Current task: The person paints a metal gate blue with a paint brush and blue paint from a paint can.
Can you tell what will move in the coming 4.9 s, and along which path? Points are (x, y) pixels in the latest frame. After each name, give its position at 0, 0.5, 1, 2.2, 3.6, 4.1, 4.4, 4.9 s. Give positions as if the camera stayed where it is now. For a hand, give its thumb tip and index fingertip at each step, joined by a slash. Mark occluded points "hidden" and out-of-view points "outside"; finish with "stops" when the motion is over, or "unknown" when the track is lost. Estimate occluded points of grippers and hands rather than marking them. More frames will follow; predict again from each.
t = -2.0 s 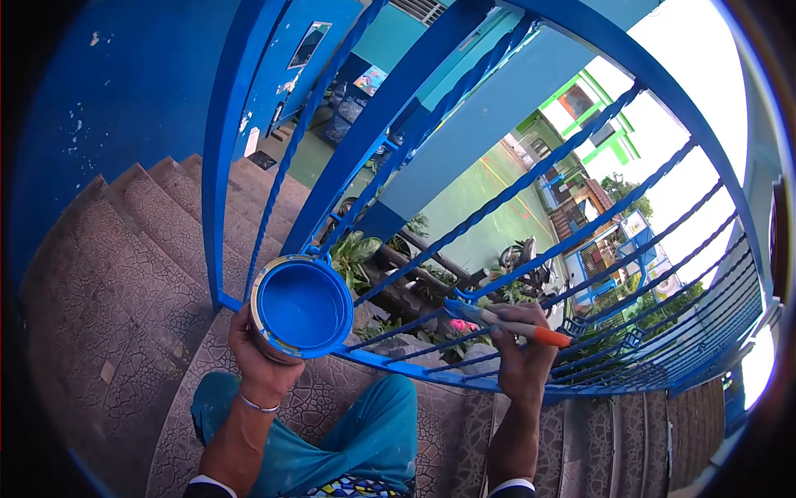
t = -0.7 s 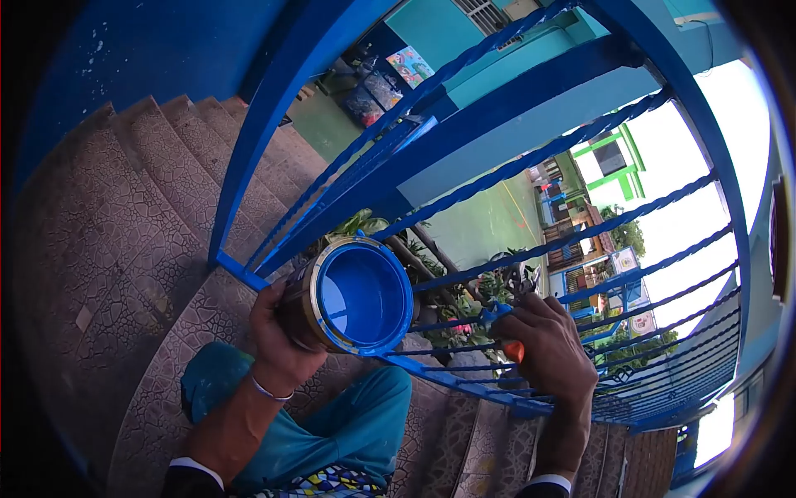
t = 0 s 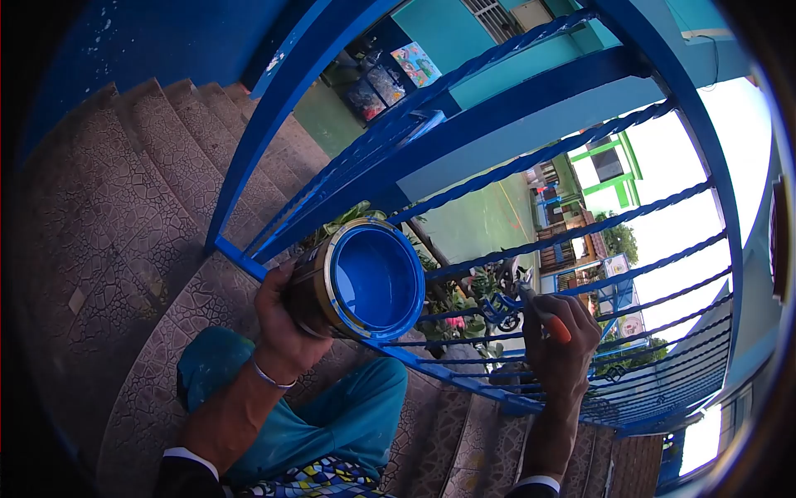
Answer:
open can of blue paint: (361, 281) (365, 286) (374, 297) (382, 318) (353, 290) (336, 282) (340, 285) (334, 282)
paint brush with orange-tipped handle: (540, 312) (527, 329) (593, 362) (539, 303) (476, 354) (459, 363) (453, 366) (484, 363)
left hand: (280, 260)/(322, 247) (286, 264)/(336, 248) (300, 273)/(345, 262) (321, 291)/(362, 281) (291, 273)/(332, 262) (271, 266)/(332, 257) (291, 273)/(351, 264) (306, 274)/(363, 271)
right hand: (524, 312)/(532, 301) (521, 327)/(530, 320) (583, 375)/(614, 359) (533, 304)/(535, 294) (460, 353)/(469, 350) (434, 368)/(441, 364) (432, 368)/(441, 365) (473, 365)/(490, 364)

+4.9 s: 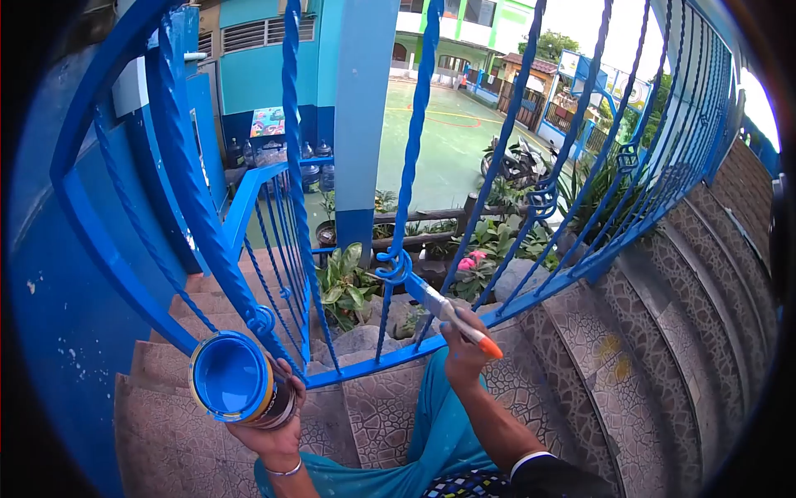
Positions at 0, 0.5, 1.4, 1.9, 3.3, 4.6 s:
paint brush with orange-tipped handle: (450, 314) (445, 290) (434, 297) (488, 299) (334, 361) (339, 319)
left hand: (217, 393)/(254, 356) (221, 392)/(256, 356) (217, 391)/(254, 354) (214, 396)/(242, 358) (204, 402)/(211, 371) (202, 405)/(224, 364)
right hand: (441, 325)/(456, 308) (452, 293)/(453, 283) (450, 307)/(450, 296) (490, 304)/(506, 290) (340, 374)/(329, 367) (337, 331)/(340, 326)

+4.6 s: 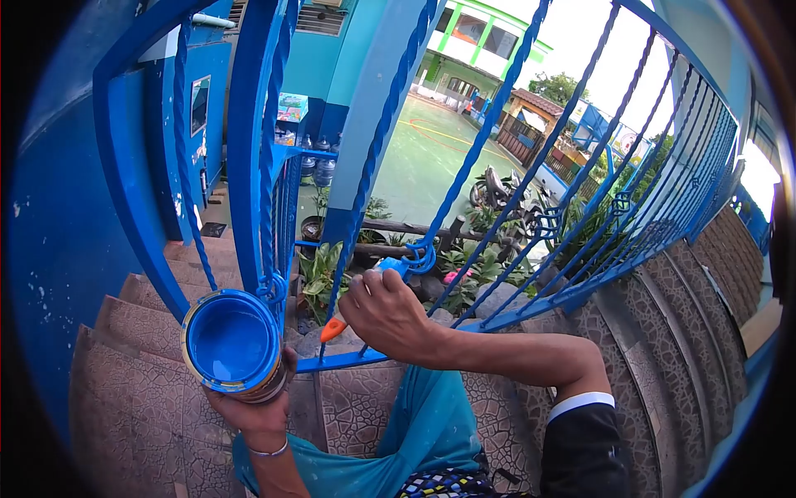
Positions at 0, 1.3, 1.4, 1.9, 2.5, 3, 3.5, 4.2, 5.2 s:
open can of blue paint: (234, 345) (245, 341) (245, 341) (249, 341) (250, 341) (247, 338) (251, 337) (248, 340) (240, 341)
paint brush with orange-tipped handle: (363, 296) (398, 312) (396, 310) (384, 315) (374, 317) (436, 323) (399, 292) (366, 265) (482, 306)
left hand: (201, 366)/(234, 326) (200, 365)/(214, 337) unknown
right hand: (359, 308)/(364, 303) (400, 330)/(381, 318) (397, 326)/(381, 314) (387, 330)/(370, 321) (372, 333)/(370, 324) (435, 342)/(433, 333) (395, 297)/(378, 286) (369, 271)/(357, 269) (480, 308)/(492, 292)

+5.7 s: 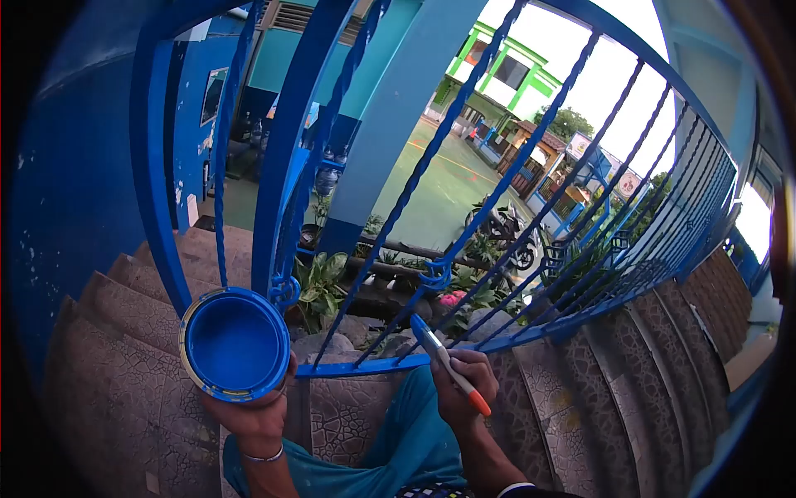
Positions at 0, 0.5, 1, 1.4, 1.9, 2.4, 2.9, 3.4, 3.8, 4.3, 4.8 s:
open can of blue paint: (235, 346) (234, 350) (236, 352) (239, 351) (235, 352) (237, 352) (234, 350) (241, 351) (239, 347) (228, 358) (169, 369)
paint brush with orange-tipped handle: (448, 361) (408, 362) (417, 367) (435, 366) (433, 338) (457, 336) (474, 333) (477, 329) (467, 337) (482, 324) (491, 316)
left hand: (192, 361)/(233, 324) (200, 360)/(247, 323) (206, 360)/(254, 323) (212, 361)/(252, 322) (211, 361)/(252, 323) (206, 362)/(252, 323) (216, 360)/(252, 323) (230, 360)/(259, 324) (226, 355)/(262, 322) (215, 367)/(249, 331) (147, 380)/(192, 343)
right hand: (432, 362)/(453, 366) (403, 367)/(412, 355) (416, 371)/(417, 362) (426, 374)/(434, 363) (430, 361)/(431, 351) (440, 355)/(451, 345) (458, 351)/(475, 340) (459, 344)/(478, 332) (454, 352)/(470, 343) (465, 341)/(484, 330) (474, 334)/(485, 323)

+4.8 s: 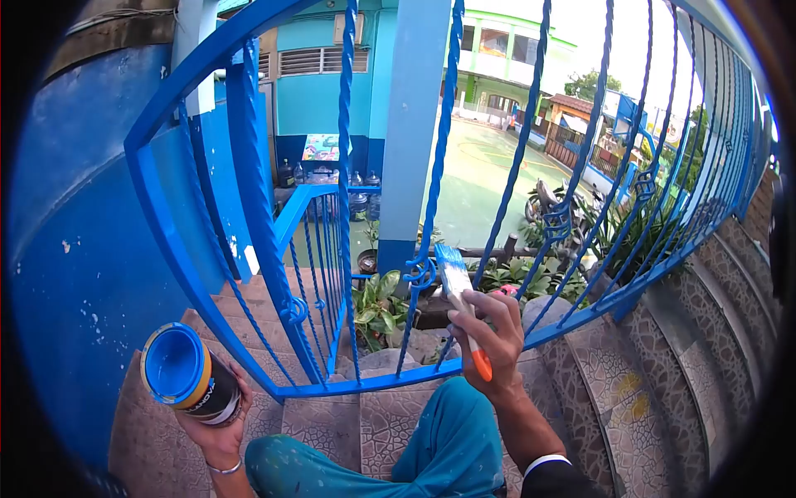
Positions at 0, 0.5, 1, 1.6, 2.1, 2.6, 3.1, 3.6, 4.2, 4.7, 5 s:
open can of blue paint: (189, 373) (174, 369) (189, 370) (246, 347) (301, 339) (326, 363) (309, 371) (303, 365) (297, 361) stops
paint brush with orange-tipped handle: (463, 308) (446, 314) (473, 332) (453, 340) (423, 284) (388, 339) (368, 337) (381, 345) (372, 330) (372, 339) (382, 356)
left hand: (172, 381)/(206, 354) (158, 381)/(191, 350) (172, 386)/(213, 350) (210, 351)/(258, 332) (258, 343)/(288, 322) (285, 359)/(316, 347) (269, 363)/(300, 353) (265, 357)/(295, 344) (261, 356)/(287, 343) stops
right hand: (450, 329)/(451, 316) (443, 336)/(431, 319) (482, 332)/(480, 322) (436, 345)/(450, 332) (411, 286)/(413, 277) (386, 334)/(375, 328) (372, 344)/(362, 334) (381, 356)/(371, 339) (377, 334)/(362, 325) (381, 341)/(358, 332) (388, 363)/(372, 352)

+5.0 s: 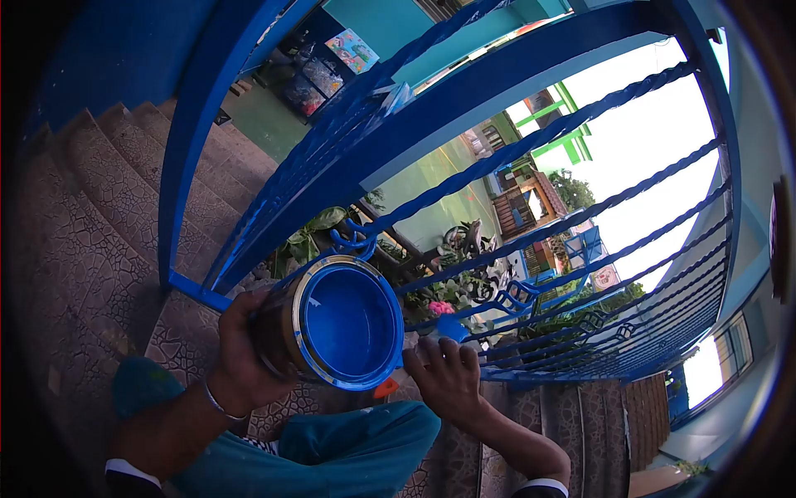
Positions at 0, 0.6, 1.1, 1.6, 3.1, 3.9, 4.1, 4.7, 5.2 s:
open can of blue paint: (333, 324) (335, 320) (331, 312) (327, 308) (291, 331) (307, 351) (321, 359) (310, 365) (321, 357)
paint brush with orange-tipped handle: (422, 356) (430, 344) (449, 323) (430, 331) (474, 362) (462, 363) (503, 368) (492, 371) (484, 381)
left hand: (258, 285)/(314, 285) (257, 284)/(312, 284) (255, 278)/(315, 278) (253, 275)/(310, 270) (281, 320)/(325, 314) (297, 344)/(330, 333) (312, 357)/(341, 341) (301, 356)/(333, 345) (292, 334)/(344, 340)
right hand: (420, 366)/(413, 348) (424, 354)/(418, 336) (431, 333)/(426, 314) (419, 347)/(416, 326) (472, 361)/(475, 357) (463, 357)/(465, 350) (503, 366)/(508, 355) (488, 373)/(498, 362) (490, 382)/(488, 371)

